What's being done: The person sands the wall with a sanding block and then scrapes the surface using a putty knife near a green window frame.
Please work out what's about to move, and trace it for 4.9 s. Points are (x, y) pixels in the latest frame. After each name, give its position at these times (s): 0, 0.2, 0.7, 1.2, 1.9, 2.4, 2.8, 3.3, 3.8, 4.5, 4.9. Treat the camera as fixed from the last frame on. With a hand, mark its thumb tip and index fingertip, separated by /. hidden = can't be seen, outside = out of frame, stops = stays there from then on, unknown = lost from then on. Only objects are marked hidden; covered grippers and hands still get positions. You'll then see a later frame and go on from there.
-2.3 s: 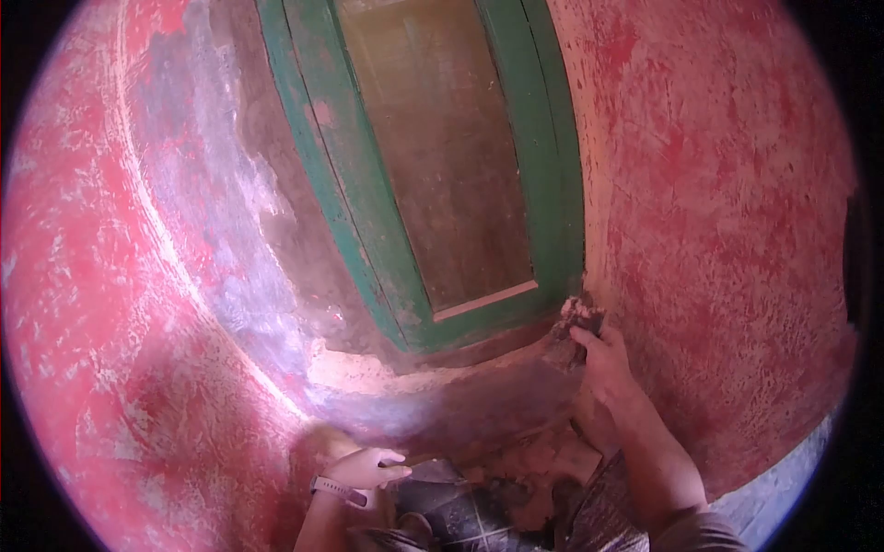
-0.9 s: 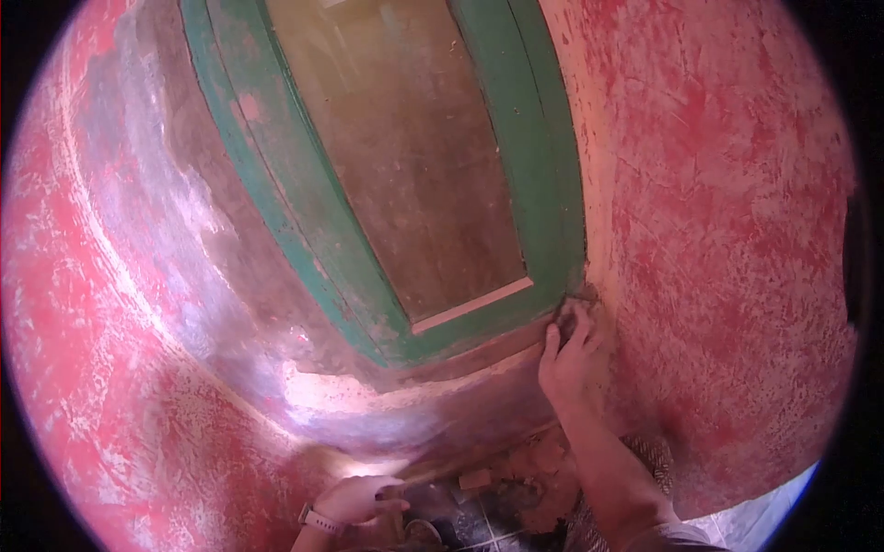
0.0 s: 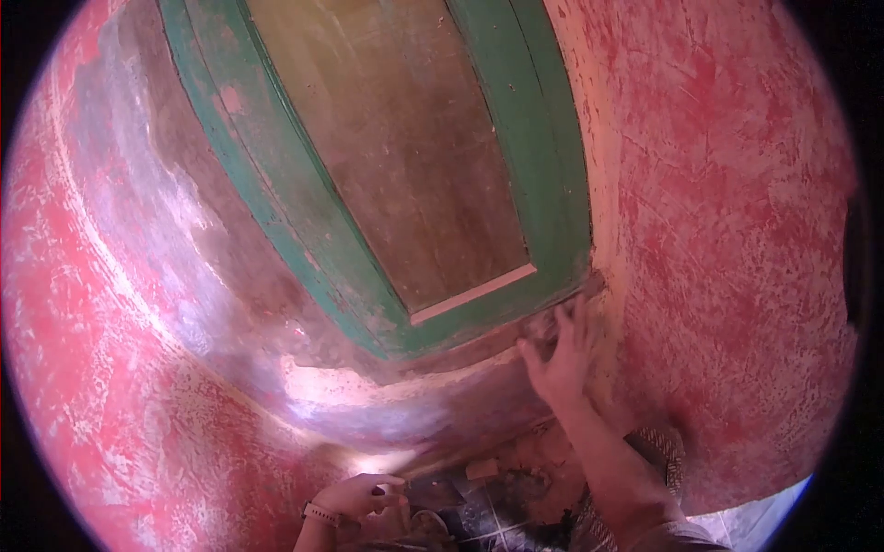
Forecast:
sanding block: (551, 327) (565, 318) (555, 319) (502, 352) (498, 351) (485, 353) (492, 351) (504, 353) (522, 341) (515, 348) (524, 342)
metal putty knife: (425, 491) (430, 488) (420, 414) (406, 402) (403, 408) (397, 399) (401, 406) (400, 402) (398, 397) stops
left hand: (402, 504)/(401, 482) (411, 499)/(405, 480) (416, 453)/(401, 450) (398, 436)/(387, 426) (391, 433)/(378, 432) (382, 432)/(371, 432) (377, 434)/(364, 434) (382, 433)/(367, 431) (386, 431)/(363, 437) stops
right hand: (524, 341)/(559, 306) (541, 332)/(575, 299) (535, 335)/(560, 303) (485, 382)/(495, 346) (480, 380)/(496, 342) (481, 381)/(467, 356) (493, 376)/(477, 351) (493, 378)/(482, 351) (511, 362)/(506, 344) (509, 373)/(505, 355) (523, 364)/(518, 343)

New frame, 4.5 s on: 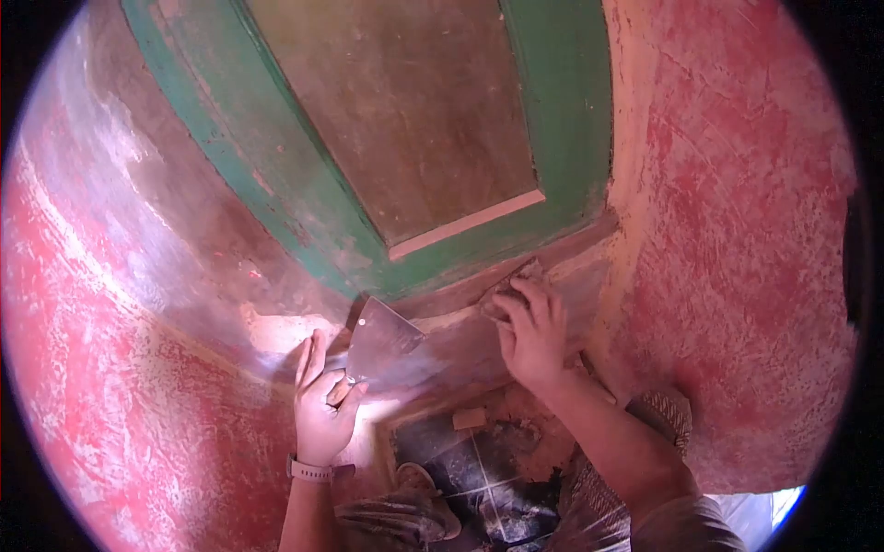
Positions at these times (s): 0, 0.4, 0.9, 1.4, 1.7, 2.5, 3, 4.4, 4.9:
sanding block: (514, 293) (526, 286) (562, 258) (563, 253) (534, 268) (577, 252) (548, 279) (530, 279) (461, 317)
metal putty knife: (373, 346) (374, 347) (378, 351) (381, 352) (383, 353) (393, 360) (393, 362) stops
left hand: (363, 385)/(336, 402) (364, 387)/(338, 401) (365, 392)/(343, 400) (367, 394)/(345, 402) (368, 396)/(351, 397) (376, 403)/(357, 403) (377, 401)/(355, 404) (371, 402)/(350, 406) (375, 404)/(345, 412)
right hand: (506, 321)/(502, 301) (523, 311)/(518, 287) (541, 280)/(552, 252) (539, 275)/(554, 248) (515, 301)/(516, 277) (562, 276)/(564, 256) (540, 305)/(541, 289) (509, 306)/(512, 287) (465, 343)/(458, 320)

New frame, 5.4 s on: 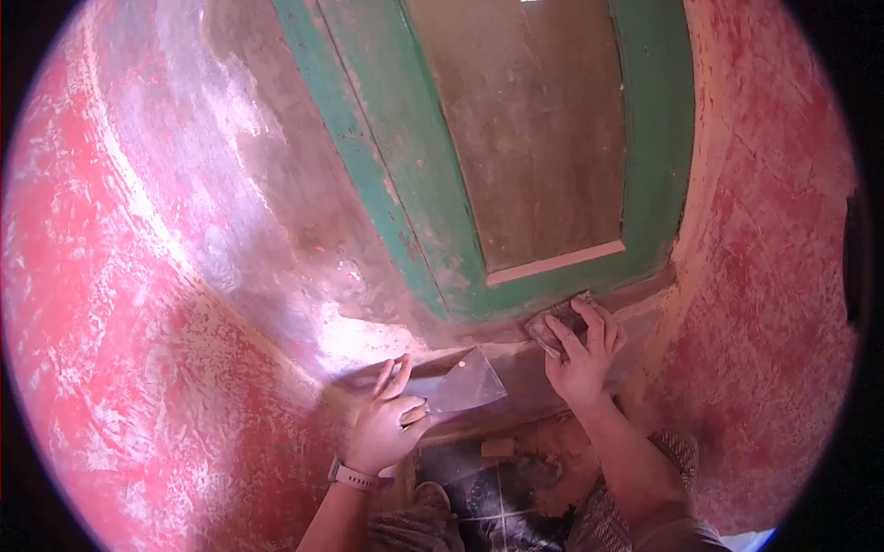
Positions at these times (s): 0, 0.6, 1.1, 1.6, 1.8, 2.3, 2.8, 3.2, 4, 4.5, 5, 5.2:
sanding block: (562, 322) (500, 348) (526, 344) (524, 335) (536, 335) (567, 329) (578, 326) (498, 344) (472, 344) (473, 341) (507, 339) (475, 342)
metal putty knife: (460, 389) (452, 395) (466, 407) (464, 416) (449, 411) (444, 412) (443, 411) (463, 410) (466, 420) (464, 423) (443, 422) (456, 426)
left hand: (435, 422)/(416, 419) (431, 420)/(418, 414) (440, 426)/(428, 421) (439, 434)/(422, 431) (425, 434)/(410, 428) (419, 438)/(405, 433) (416, 437)/(403, 432) (440, 434)/(421, 426) (435, 439)/(419, 436) (437, 439)/(422, 432) (417, 445)/(403, 437) (427, 448)/(414, 439)
right hand: (550, 350)/(550, 316) (505, 365)/(491, 344) (527, 360)/(511, 342) (519, 357)/(507, 335) (528, 355)/(518, 335) (560, 347)/(549, 328) (574, 341)/(564, 324) (498, 367)/(479, 344) (476, 370)/(461, 347) (472, 362)/(455, 338) (504, 359)/(486, 335) (473, 362)/(455, 337)

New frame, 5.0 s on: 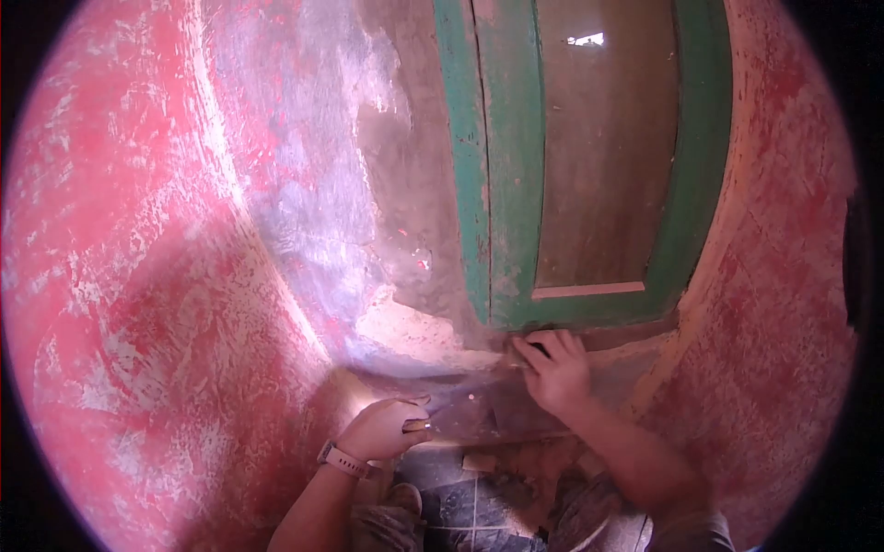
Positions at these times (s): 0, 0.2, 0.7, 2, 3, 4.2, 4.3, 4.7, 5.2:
sanding block: (536, 349) (508, 347) (512, 351) (553, 358) (520, 350) (522, 351) (532, 353) (520, 351) (523, 351)
metal putty knife: (459, 420) (470, 425) (477, 425) (472, 432) (473, 427) (464, 425) (455, 422) (463, 423) (467, 426)
left hand: (431, 438)/(416, 429) (440, 442)/(426, 433) (446, 438)/(436, 428) (441, 449)/(425, 441) (446, 440)/(431, 434) (435, 439)/(420, 432) (429, 436)/(413, 430) (436, 438)/(421, 431) (437, 441)/(420, 434)
right hand: (529, 367)/(519, 342) (502, 365)/(493, 339) (511, 368)/(500, 339) (551, 380)/(532, 360) (515, 374)/(499, 347) (523, 373)/(511, 350) (530, 375)/(520, 350) (522, 372)/(506, 349) (525, 369)/(506, 347)

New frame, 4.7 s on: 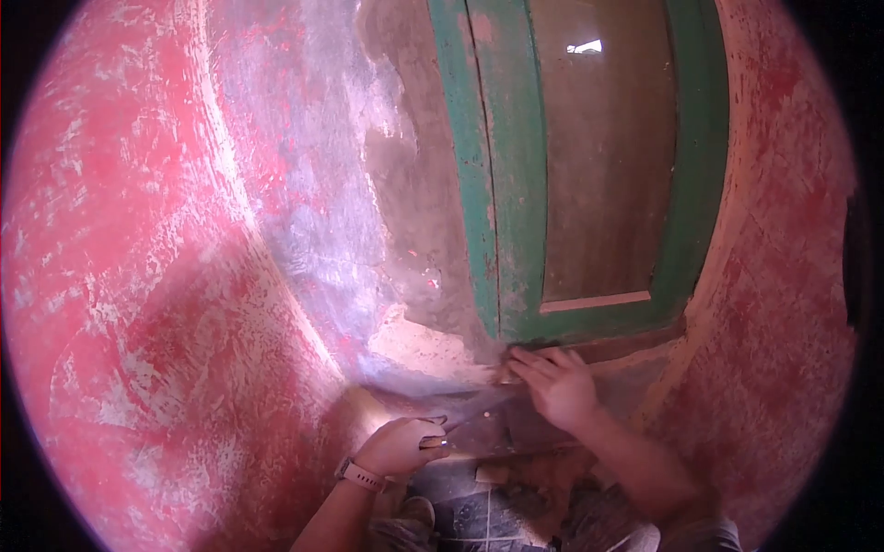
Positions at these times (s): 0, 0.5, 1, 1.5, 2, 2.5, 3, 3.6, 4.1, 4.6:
sanding block: (529, 364) (532, 364) (536, 367) (473, 375) (480, 353) (483, 365) (477, 364) (484, 364) (472, 357) (468, 349)
right hand: (531, 384)/(515, 363) (534, 382)/(515, 361) (533, 389)/(514, 371) (477, 397)/(458, 379) (484, 377)/(464, 356) (484, 386)/(465, 366) (479, 387)/(460, 366) (484, 384)/(467, 365) (476, 381)/(459, 362) (469, 376)/(454, 347)

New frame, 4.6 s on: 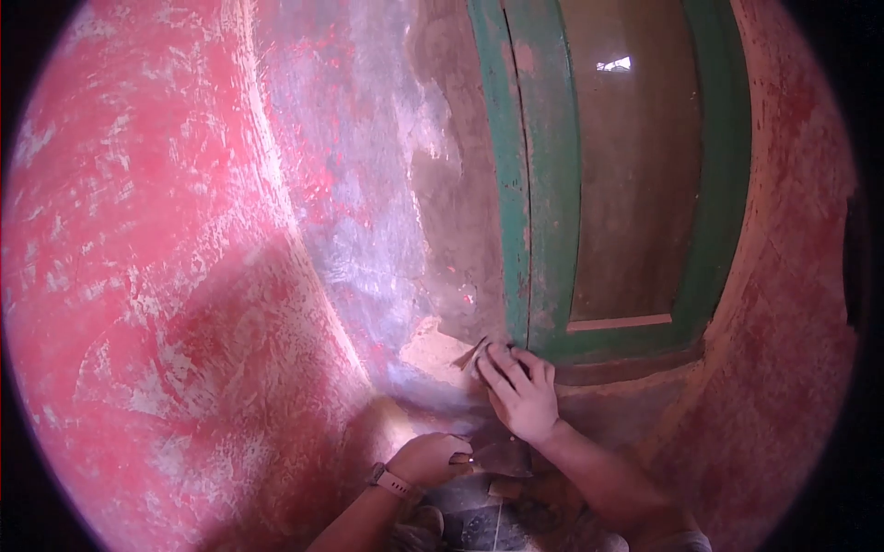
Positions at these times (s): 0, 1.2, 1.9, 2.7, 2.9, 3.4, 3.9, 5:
sanding block: (496, 363) (490, 338) (494, 331) (494, 306) (493, 345) (487, 324) (488, 352) (464, 316)
metal putty knife: (497, 457) (491, 456) (493, 456) (495, 459) (497, 462) (495, 464) (515, 467) (508, 470)
left hand: (470, 469)/(455, 462) (466, 467)/(453, 459) (466, 467)/(455, 459) (470, 469)/(457, 463) (473, 472)/(460, 465) (470, 472)/(456, 464) (487, 475)/(486, 468) (482, 477)/(472, 471)
right hand: (495, 389)/(484, 361) (489, 363)/(478, 330) (495, 360)/(484, 327) (470, 349)/(485, 303) (472, 387)/(483, 346) (466, 372)/(484, 323) (467, 404)/(488, 351) (445, 369)/(460, 319)

